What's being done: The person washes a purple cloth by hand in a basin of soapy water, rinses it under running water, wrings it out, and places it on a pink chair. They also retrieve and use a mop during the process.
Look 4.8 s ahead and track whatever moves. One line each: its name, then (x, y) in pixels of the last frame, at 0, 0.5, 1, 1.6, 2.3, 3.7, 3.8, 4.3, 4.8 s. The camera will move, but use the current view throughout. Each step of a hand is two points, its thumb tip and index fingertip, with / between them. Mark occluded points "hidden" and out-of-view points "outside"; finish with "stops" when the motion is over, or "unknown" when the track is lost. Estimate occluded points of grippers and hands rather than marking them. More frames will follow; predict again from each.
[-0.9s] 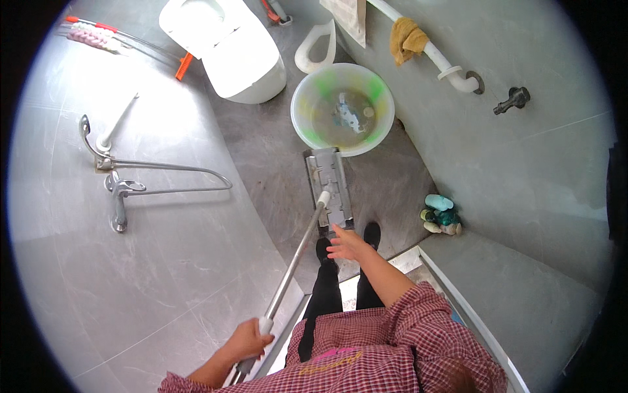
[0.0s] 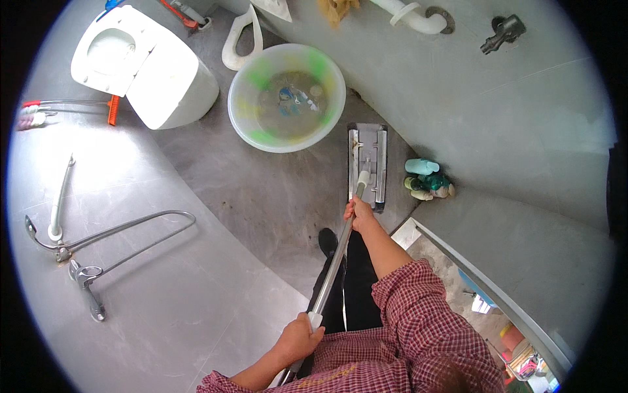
flat mop with metal pole and dark pad: (354, 208) (348, 226) (351, 192) (338, 247) (355, 230) (386, 149) (398, 148) (402, 138) (398, 149)
dark metal tap with lever handle: (508, 30) (508, 30) (508, 30) (508, 30) (508, 30) (508, 30) (508, 30) (508, 30) (491, 33)
left hand: (323, 327)/(303, 325) (309, 350)/(287, 348) (326, 290)/(309, 289) (296, 364)/(280, 357) (349, 274)/(345, 277) (377, 174)/(370, 170) (386, 151)/(377, 146) (404, 115)/(404, 128) (396, 109)/(414, 140)
right hand: (353, 193)/(352, 200) (346, 215)/(345, 224) (356, 173)/(352, 180) (338, 245)/(334, 252) (350, 234)/(345, 244) (428, 128)/(437, 118) (430, 132)/(437, 117) (435, 144)/(437, 116) (490, 21)/(506, 38)

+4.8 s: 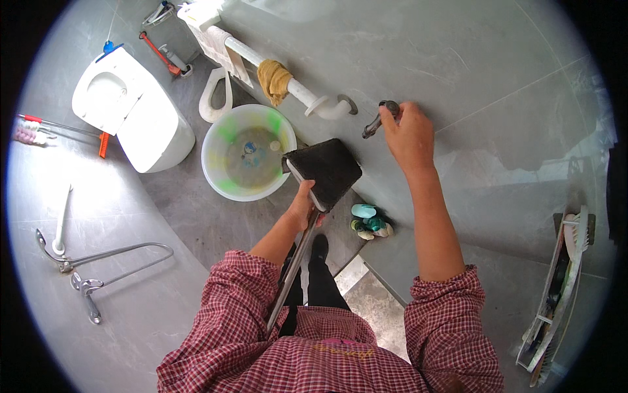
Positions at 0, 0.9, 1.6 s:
dark metal tap with lever handle: (387, 112) (386, 110) (407, 110)
left hand: (313, 179)/(329, 200) (310, 187)/(328, 196) (311, 203)/(320, 209)
right hand: (374, 110)/(397, 115) (394, 132)/(396, 112) (329, 169)/(333, 160)

